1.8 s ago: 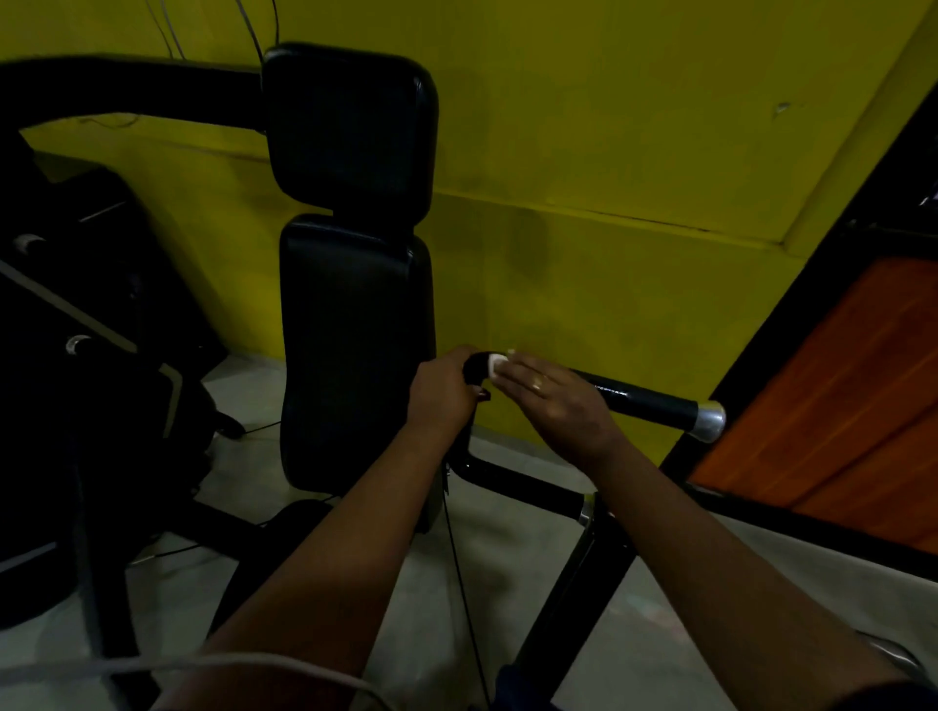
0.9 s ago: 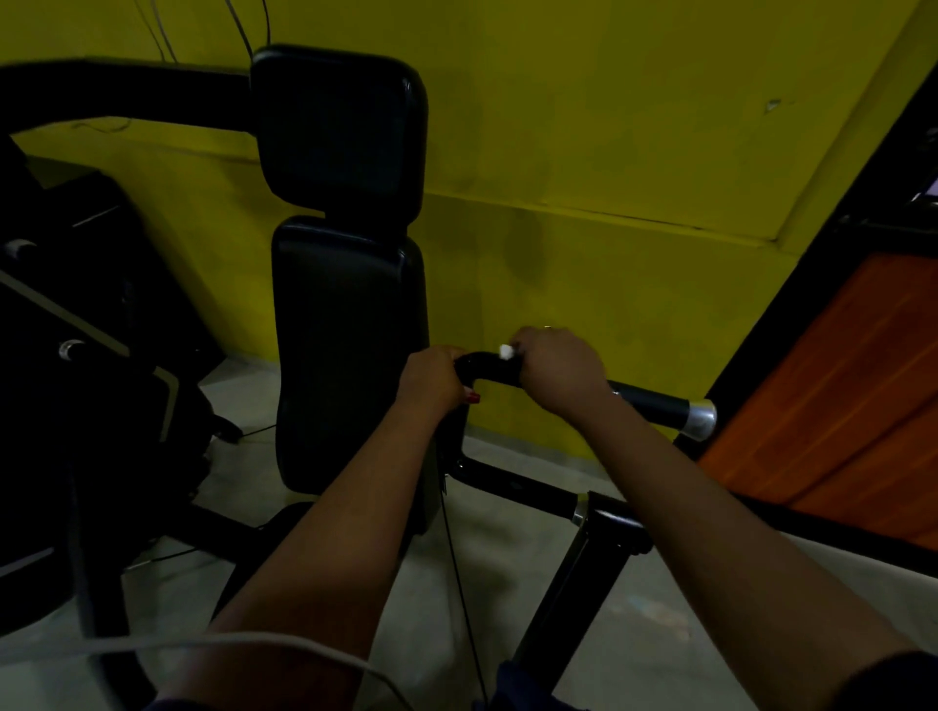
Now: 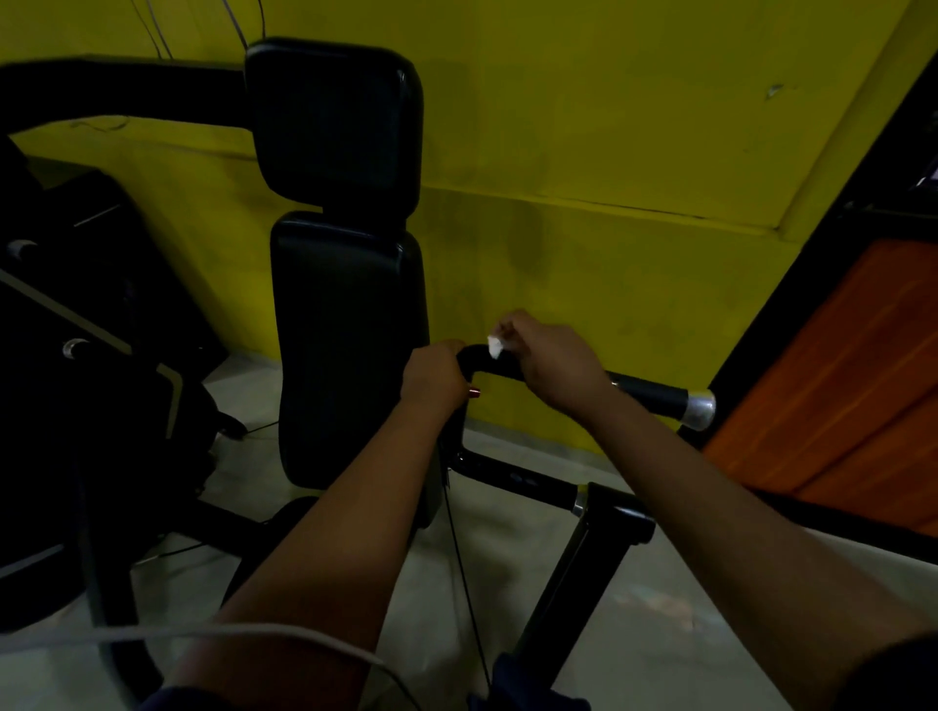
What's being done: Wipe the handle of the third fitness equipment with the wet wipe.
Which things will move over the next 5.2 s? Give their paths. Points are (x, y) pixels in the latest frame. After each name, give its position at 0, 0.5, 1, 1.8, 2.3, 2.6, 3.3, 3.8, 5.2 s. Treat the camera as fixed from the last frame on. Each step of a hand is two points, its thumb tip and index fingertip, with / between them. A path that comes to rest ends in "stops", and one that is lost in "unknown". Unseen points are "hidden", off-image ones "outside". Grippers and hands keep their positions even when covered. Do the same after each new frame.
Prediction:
white wet wipe: (495, 346) (495, 364) (528, 389) (499, 372) (509, 358) (520, 356) (512, 356) (566, 344) hidden
left hand: (470, 390)/(466, 359) (472, 389)/(467, 358) (466, 374)/(476, 338) (481, 365)/(495, 323) (494, 379)/(492, 342) (494, 383)/(492, 341) (490, 380)/(489, 342) (487, 376)/(489, 334) (484, 371)/(489, 336)
right hand: (512, 347)/(500, 333) (531, 386)/(509, 362) (548, 409)/(534, 390) (520, 391)/(512, 370) (535, 388)/(519, 375) (541, 370)/(522, 346) (551, 371)/(525, 349) (558, 349)/(542, 331) (559, 365)/(545, 379)

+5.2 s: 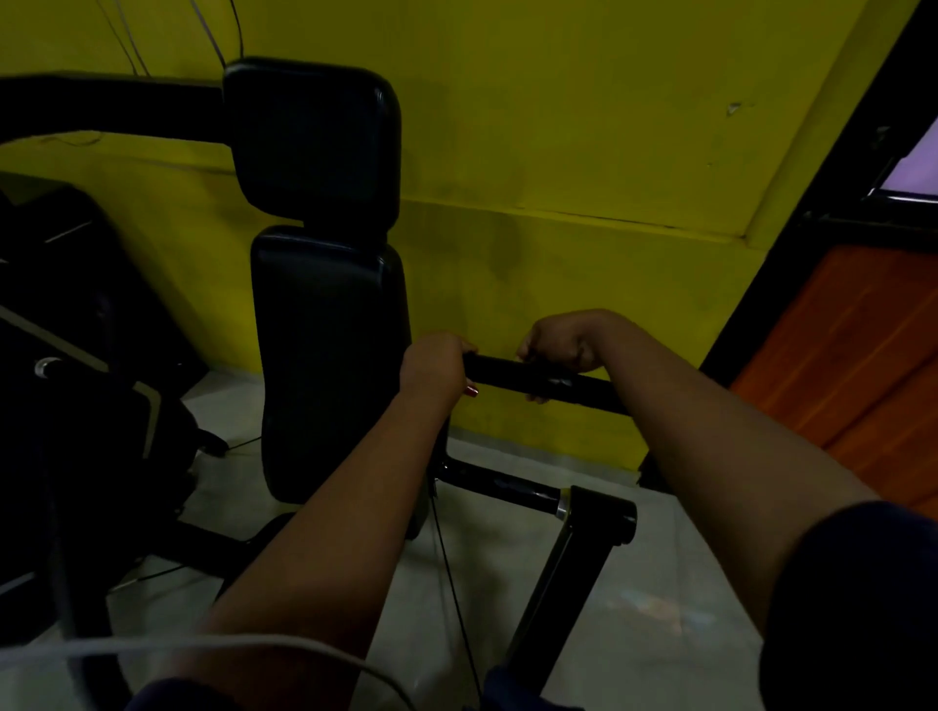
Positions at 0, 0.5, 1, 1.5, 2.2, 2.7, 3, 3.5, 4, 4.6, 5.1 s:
white wet wipe: hidden (511, 351) (518, 356) (532, 362) (576, 398) (598, 394) (586, 389) (599, 391) (592, 371) (593, 379) (621, 378)
left hand: (466, 380)/(471, 345) (469, 384)/(472, 345) (471, 385)/(473, 346) (507, 391)/(506, 367) (509, 392)/(511, 362) (531, 392)/(539, 355) (530, 391)/(534, 373) (531, 393)/(536, 371) (532, 396)/(505, 379) (531, 393)/(537, 364) (528, 389)/(539, 367)
right hand: (540, 372)/(526, 386) (516, 381)/(503, 389) (534, 358)/(514, 353) (554, 394)/(539, 363) (585, 408)/(575, 394) (606, 406)/(597, 385) (606, 407)/(593, 381) (627, 396)/(608, 377) (620, 392)/(592, 373) (618, 390)/(601, 371) (628, 383)/(616, 372)

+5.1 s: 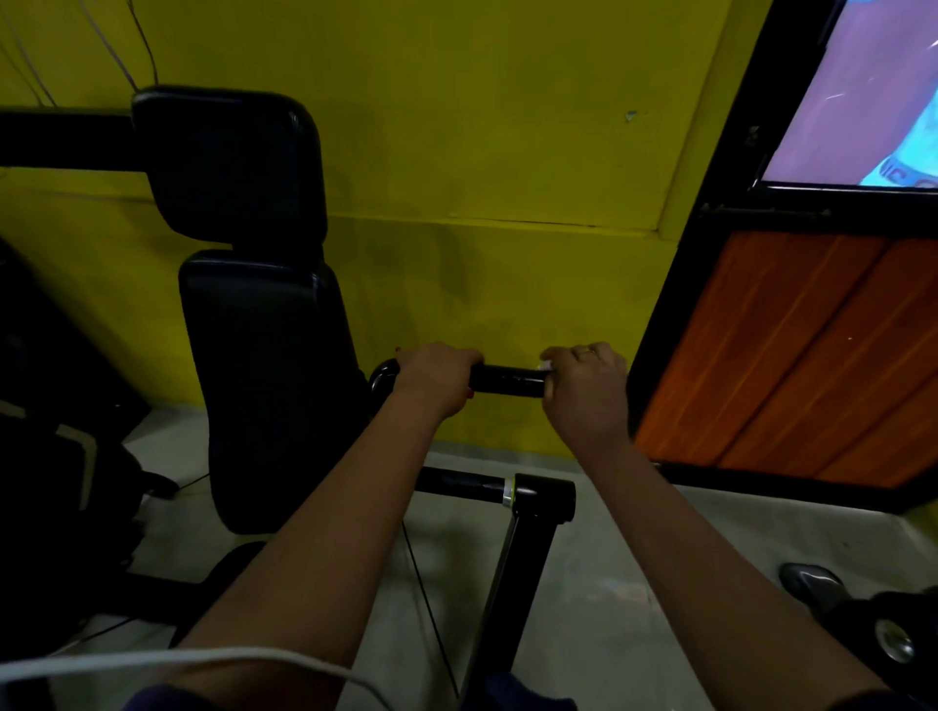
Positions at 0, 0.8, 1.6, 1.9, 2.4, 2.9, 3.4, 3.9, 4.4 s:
white wet wipe: (545, 365) (554, 388) (567, 382) (558, 378) (557, 383) (514, 373) (475, 363) (517, 375) (609, 374)
left hand: (463, 385)/(473, 364) (468, 388)/(475, 372) (465, 390)/(471, 377) (464, 389)/(469, 379) (466, 392)/(468, 376) (467, 392)/(475, 370) (468, 394)/(468, 338) (495, 396)/(494, 364) (541, 400)/(553, 366)
right hand: (551, 369)/(541, 360) (568, 398)/(551, 384) (578, 390)/(570, 376) (566, 380)/(565, 373) (561, 394)/(556, 372) (576, 382)/(568, 370) (508, 367)/(486, 357) (535, 388)/(522, 369) (619, 393)/(613, 375)

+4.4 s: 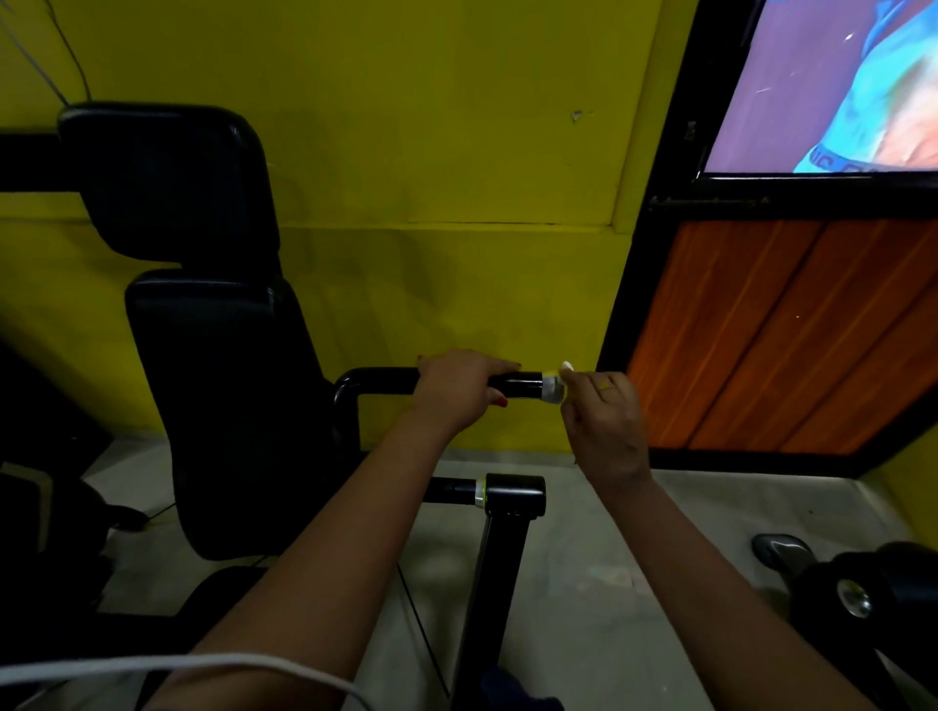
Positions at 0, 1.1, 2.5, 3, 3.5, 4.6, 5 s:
white wet wipe: (567, 368) (560, 398) (564, 378) (551, 361) (568, 368) (515, 372) (517, 377)
left hand: (504, 398)/(515, 365) (523, 404)/(524, 368) (525, 405)/(522, 371) (526, 404)/(523, 371) (526, 403)/(522, 373) (512, 421)/(517, 371) (511, 438)/(518, 357)
right hand: (577, 386)/(571, 369) (552, 389)/(548, 386) (569, 373)/(567, 384) (563, 365)/(555, 370) (566, 363)/(563, 369) (529, 388)/(522, 367) (530, 394)/(525, 375)

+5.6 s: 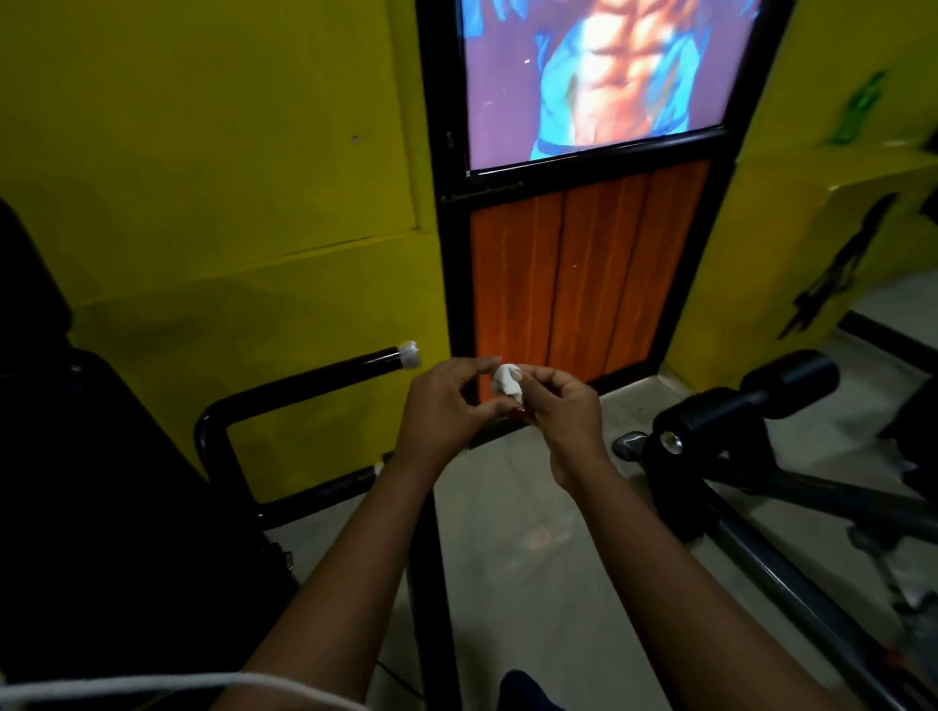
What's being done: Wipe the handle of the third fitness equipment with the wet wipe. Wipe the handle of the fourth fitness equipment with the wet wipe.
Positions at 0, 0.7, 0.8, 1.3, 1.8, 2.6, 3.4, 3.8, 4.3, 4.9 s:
white wet wipe: (507, 383) outside outside outside outside outside outside outside outside outside
left hand: (526, 403)/(510, 361) outside outside outside outside outside outside outside outside outside
right hand: (526, 376)/(522, 374) outside outside outside outside outside outside outside outside outside

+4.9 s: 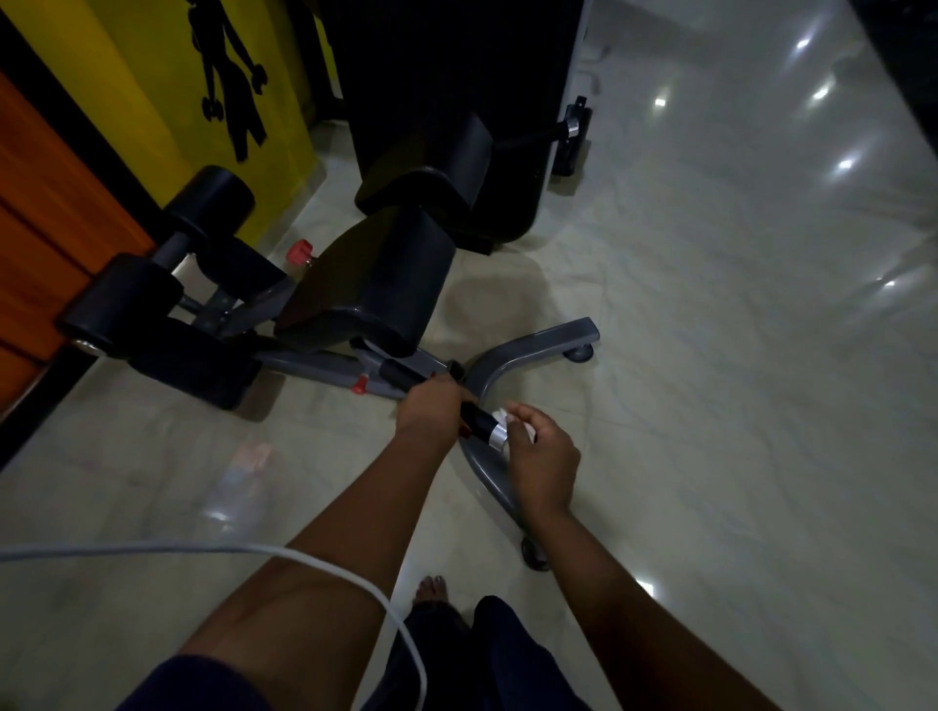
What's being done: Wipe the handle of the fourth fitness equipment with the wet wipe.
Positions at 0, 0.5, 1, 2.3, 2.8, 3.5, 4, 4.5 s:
white wet wipe: (516, 427) (460, 400) (477, 411) (475, 409) (462, 416) (445, 419) (440, 413) (443, 403)
left hand: (461, 422)/(471, 410) (459, 421)/(449, 388) (436, 410)/(441, 375) (452, 425)/(443, 419) (496, 449)/(497, 442) (510, 419)/(464, 455) (499, 427)/(498, 445) (477, 449)/(473, 449)
right hand: (517, 417)/(510, 404) (477, 418)/(458, 403) (489, 414)/(475, 402) (494, 418)/(469, 406) (500, 438)/(463, 451) (460, 410)/(441, 431) (455, 401)/(413, 409) (457, 402)/(433, 388)

